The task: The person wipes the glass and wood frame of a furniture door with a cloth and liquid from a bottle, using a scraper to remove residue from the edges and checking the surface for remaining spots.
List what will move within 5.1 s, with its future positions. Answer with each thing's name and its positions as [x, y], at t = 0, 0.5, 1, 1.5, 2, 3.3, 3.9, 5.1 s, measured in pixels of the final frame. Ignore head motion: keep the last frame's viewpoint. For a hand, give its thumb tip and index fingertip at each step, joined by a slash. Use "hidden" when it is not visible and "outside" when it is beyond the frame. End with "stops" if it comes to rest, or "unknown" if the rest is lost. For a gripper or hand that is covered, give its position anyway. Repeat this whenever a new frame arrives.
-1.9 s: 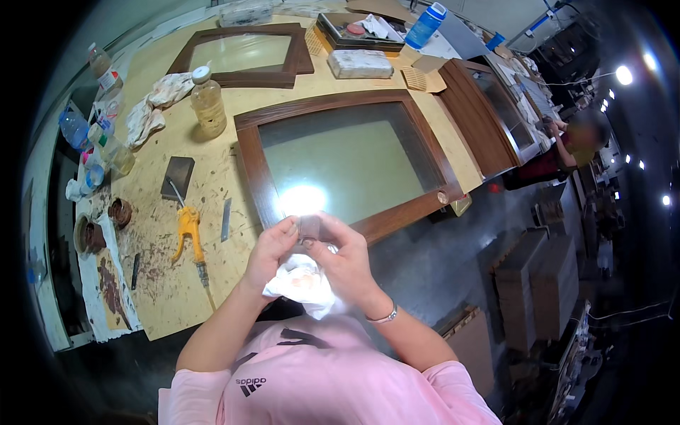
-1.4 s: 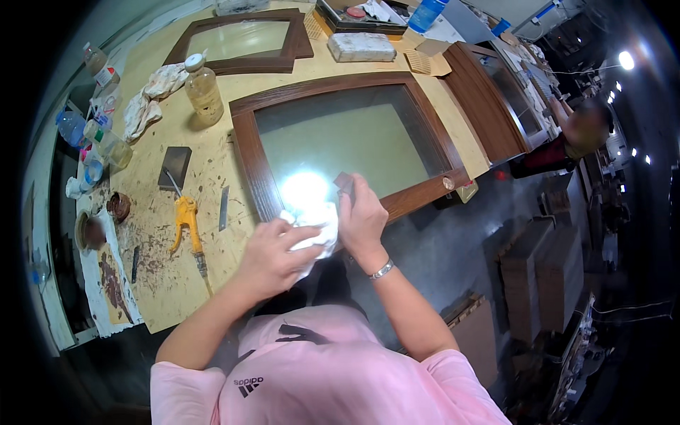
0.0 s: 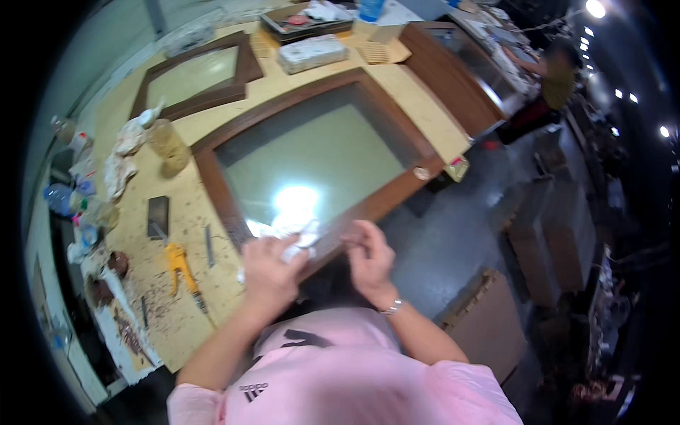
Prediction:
white cloth: [285, 240] [301, 195] [297, 192] [295, 194] [336, 171] [378, 124] [222, 161] [358, 139]
small folded sandpaper piece: [348, 231] [439, 148] [401, 90] [373, 78] [461, 166] [442, 169] [439, 173] [161, 310]
left hand: [297, 262]/[305, 251] [301, 218]/[306, 204] [302, 219]/[305, 207] [303, 222]/[304, 209] [341, 199]/[342, 181] [382, 138]/[384, 123] [224, 163]/[221, 152] [168, 310]/[157, 307]
right hand: [353, 240]/[357, 221] [432, 160]/[433, 144] [396, 98]/[391, 89] [363, 84]/[364, 78] [453, 181]/[447, 168] [431, 192]/[424, 174] [429, 194]/[422, 177] [354, 137]/[352, 113]

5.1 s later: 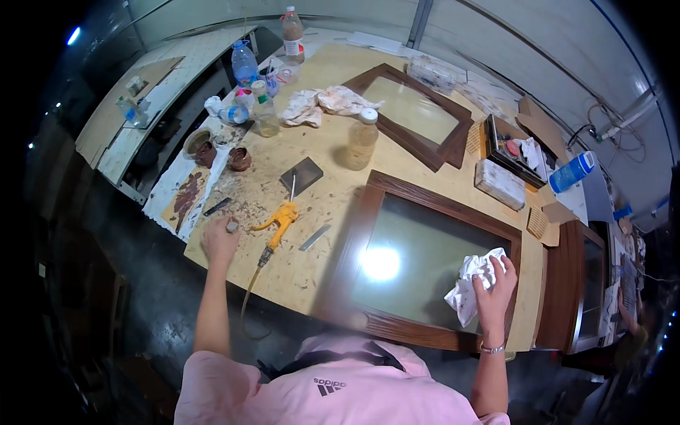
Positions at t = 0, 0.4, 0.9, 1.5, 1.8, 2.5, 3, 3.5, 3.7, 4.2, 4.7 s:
white cloth: [473, 283] [472, 278] [469, 273] [500, 284] stops
flat metal scraper blade: [314, 237] [319, 233] [331, 206] [436, 214] [441, 216] [453, 230] [444, 217] [445, 217] [445, 217] [445, 217] [453, 219]
left hand: [234, 229]/[229, 217] [313, 239]/[312, 230] [332, 217]/[339, 208] [429, 214]/[441, 214] [433, 214]/[441, 214] [447, 228]/[453, 227] [436, 215]/[444, 214] stops
right hand: [472, 279]/[486, 261] [458, 280]/[474, 268] [453, 279]/[466, 272] [506, 273]/[513, 270] stops

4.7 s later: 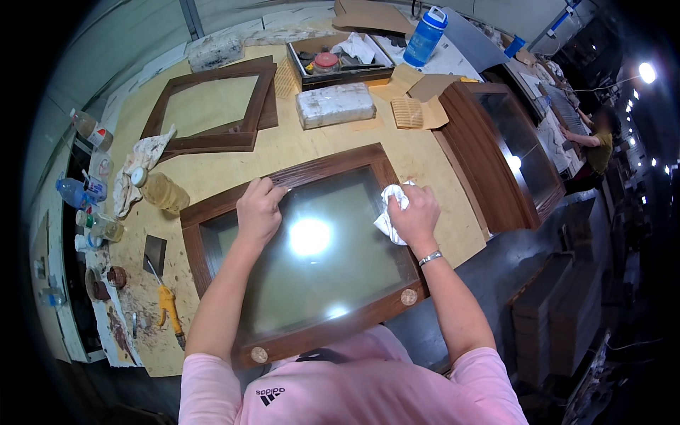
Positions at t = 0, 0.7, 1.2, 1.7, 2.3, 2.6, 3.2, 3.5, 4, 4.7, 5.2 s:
white cloth: [390, 212] [389, 212] [391, 208] [401, 206] [238, 254] [262, 275] [288, 260] [211, 238] [302, 267] [222, 336] [350, 283]
flat metal scraper blade: [287, 191] [336, 194] [356, 194] [182, 280] [189, 307] stops
left hand: [270, 198]/[279, 193] [323, 194]/[331, 189] [349, 201]/[358, 195] [177, 284]/[176, 277] [209, 262]/[203, 242] [255, 279]/[254, 268] [278, 280]/[278, 274] [226, 253]/[228, 233] [280, 286]/[282, 268] [155, 324]/[160, 306] [228, 320]/[230, 312]
right hand: [395, 198]/[400, 192] [394, 196]/[400, 192] [397, 192]/[402, 191] [405, 188]/[411, 184] [340, 220]/[336, 206] [392, 199]/[408, 195] [388, 200]/[405, 199] [388, 200]/[405, 199] [390, 198]/[406, 192] [260, 349]/[246, 320] [375, 236]/[359, 233]

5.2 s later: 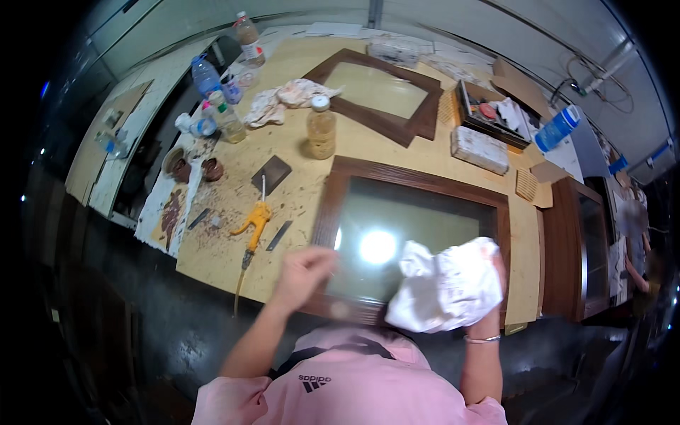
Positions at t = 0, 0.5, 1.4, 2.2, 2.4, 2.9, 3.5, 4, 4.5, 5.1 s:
white cloth: [446, 285] [468, 277] [463, 278] [461, 278] [462, 272] [376, 213] [439, 269] [408, 248] [425, 255] [396, 254]
flat metal scraper blade: [278, 236] [283, 231] [360, 220] [299, 210] [291, 214] [274, 223] stops
left hand: [328, 264]/[333, 258] [277, 239]/[274, 233] [346, 228]/[353, 219] [296, 221]/[297, 209] [272, 219]/[270, 207] [346, 177]/[345, 167] [441, 249]/[447, 246] [407, 213]/[419, 204] [436, 213]/[449, 207] [370, 220]/[380, 211]
right hand: [484, 256]/[475, 249] [477, 265]/[476, 263] [467, 269]/[470, 272] [463, 272]/[465, 271] [478, 264]/[479, 261] [495, 230]/[510, 220] [489, 235]/[501, 235] [488, 236]/[500, 234] [487, 234]/[499, 233] [450, 234]/[463, 212]

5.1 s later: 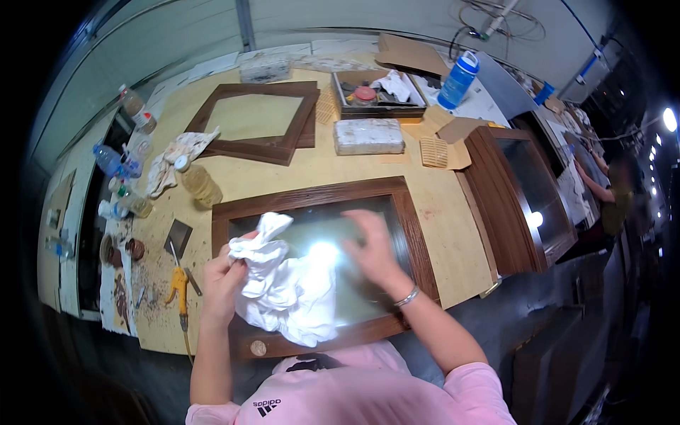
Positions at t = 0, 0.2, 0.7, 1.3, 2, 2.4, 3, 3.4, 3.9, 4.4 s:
white cloth: [285, 285] [273, 281] [258, 315] [235, 293] [209, 255] [214, 249] [216, 248] [193, 243] [278, 221] [318, 207]
white-capped bottle of yellow liquid: [199, 183] [199, 183] [199, 183] [199, 183] [212, 181] [239, 159] [227, 167] stops
left hand: [246, 261]/[256, 249] [231, 257]/[244, 247] [184, 298]/[192, 289] [209, 278]/[217, 268] [180, 237]/[189, 227] [190, 228]/[201, 219] [185, 230]/[196, 222] [175, 237]/[178, 221] [313, 244]/[323, 215] [346, 238]/[359, 208]
right hand: [345, 242]/[352, 215] [289, 284]/[286, 264] [282, 281]/[284, 287] [226, 227]/[229, 231] [203, 207]/[199, 197] [221, 200]/[226, 193] [211, 202]/[214, 192] [212, 169]/[220, 165] [393, 190]/[410, 189] [403, 208]/[410, 221]

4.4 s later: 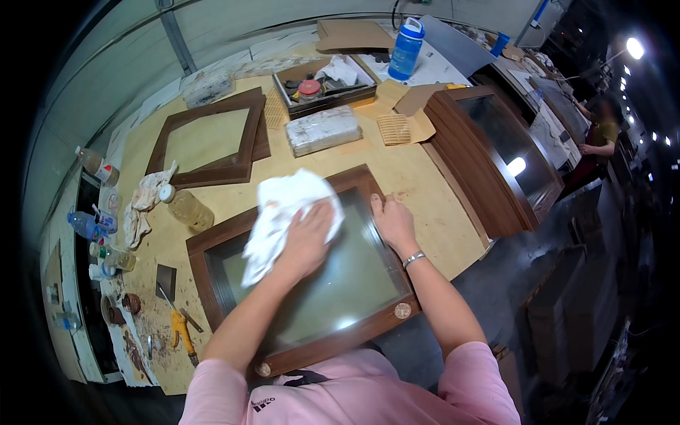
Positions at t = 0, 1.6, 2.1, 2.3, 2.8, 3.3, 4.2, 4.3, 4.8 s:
white cloth: [287, 218] [231, 284] [233, 294] stops
left hand: [323, 241]/[328, 208] [274, 314]/[274, 287] [197, 395]/[105, 346] [174, 364]/[97, 301] [147, 363]/[93, 314] [146, 363]/[93, 316] stops
right hand: [374, 196]/[385, 207] [369, 192]/[384, 206] outside/[334, 399] unknown

